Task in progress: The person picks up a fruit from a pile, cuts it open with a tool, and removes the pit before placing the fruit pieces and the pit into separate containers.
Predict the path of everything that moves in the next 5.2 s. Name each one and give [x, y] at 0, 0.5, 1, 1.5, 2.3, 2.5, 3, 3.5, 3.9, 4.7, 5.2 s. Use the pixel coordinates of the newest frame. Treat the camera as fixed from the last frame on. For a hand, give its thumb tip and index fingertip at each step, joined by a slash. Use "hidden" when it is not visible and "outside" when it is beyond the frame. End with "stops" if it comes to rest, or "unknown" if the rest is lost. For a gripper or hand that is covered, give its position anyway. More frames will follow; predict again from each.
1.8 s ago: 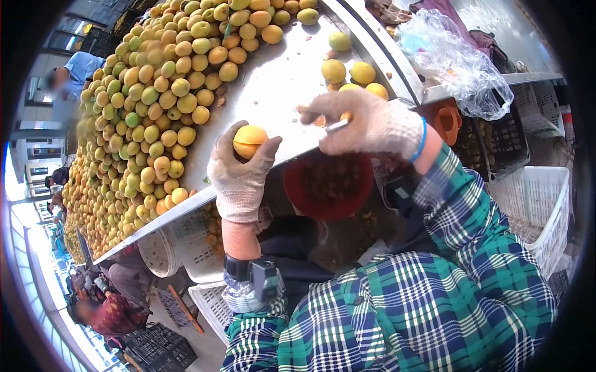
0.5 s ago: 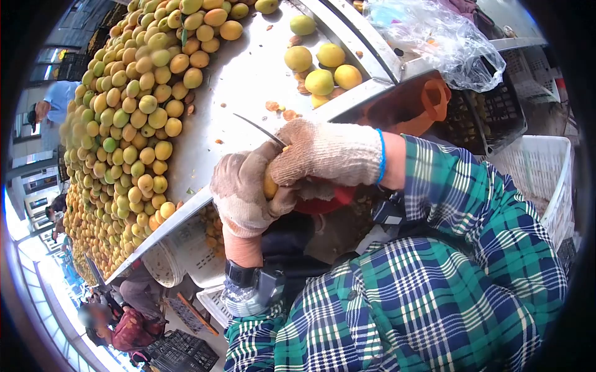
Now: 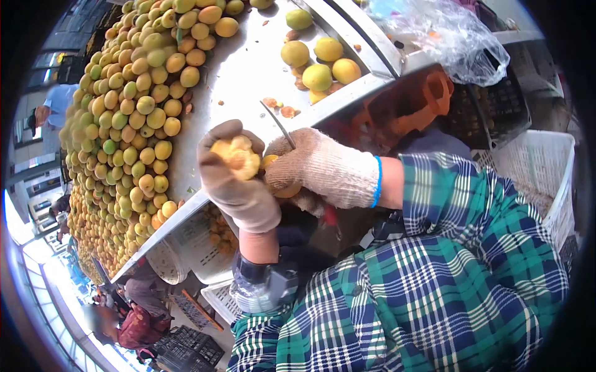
yellow apricot: [250, 163] [235, 143] [247, 157] [301, 164] [319, 181] [319, 184] [300, 171] [308, 162] [324, 166] [303, 166] [304, 160]
red-handled knife with pitting spoon: [292, 147] [295, 125] [300, 95] [340, 65] [282, 62] [323, 84] [326, 70] [327, 64] [333, 52] [323, 59] [332, 61]
left hand: [212, 154]/[222, 128] [191, 143]/[216, 110] [207, 136]/[246, 120] [264, 119]/[314, 139] [300, 132]/[319, 142] [291, 131]/[327, 152] [262, 137]/[319, 138] [284, 125]/[305, 123] [321, 143]/[313, 114] [264, 122]/[321, 137] [268, 123]/[310, 139]
right hand: [268, 180]/[275, 186] [247, 165]/[236, 128] [280, 56]/[251, 58] outside/[276, 3] [262, 117]/[234, 88] [328, 3]/[287, 46] outside/[301, 21] [346, 15]/[306, 37] outside/[310, 38] [342, 1]/[308, 51] [342, 10]/[301, 63]

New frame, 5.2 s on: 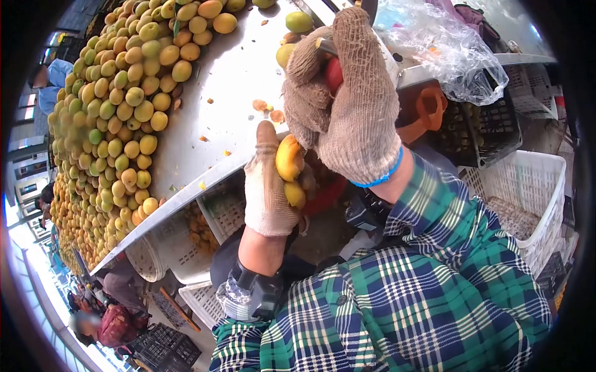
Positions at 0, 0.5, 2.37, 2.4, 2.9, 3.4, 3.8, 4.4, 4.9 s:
yellow apricot: [291, 169] [312, 173] [300, 183] [298, 188] [288, 171] [173, 282] [205, 333] hidden hidden
red-handled knife with pitting spoon: [334, 73] [356, 60] [348, 85] [343, 92] [376, 59] [329, 64] [344, 58] [340, 86] [361, 112]
left hand: [257, 129]/[299, 148] [277, 133]/[311, 134] [280, 142]/[312, 147] [283, 145]/[316, 149] [263, 127]/[311, 132] [146, 272]/[159, 257] [191, 335]/[194, 327] [201, 301]/[205, 293] [147, 270]/[155, 260]
right hand: [354, 18]/[300, 71] [385, 14]/[331, 55] [365, 28]/[323, 85] [365, 30]/[320, 97] [412, 69]/[374, 51] [334, 15]/[322, 43] [345, 15]/[333, 37] [340, 32]/[350, 53] [370, 68]/[355, 87]

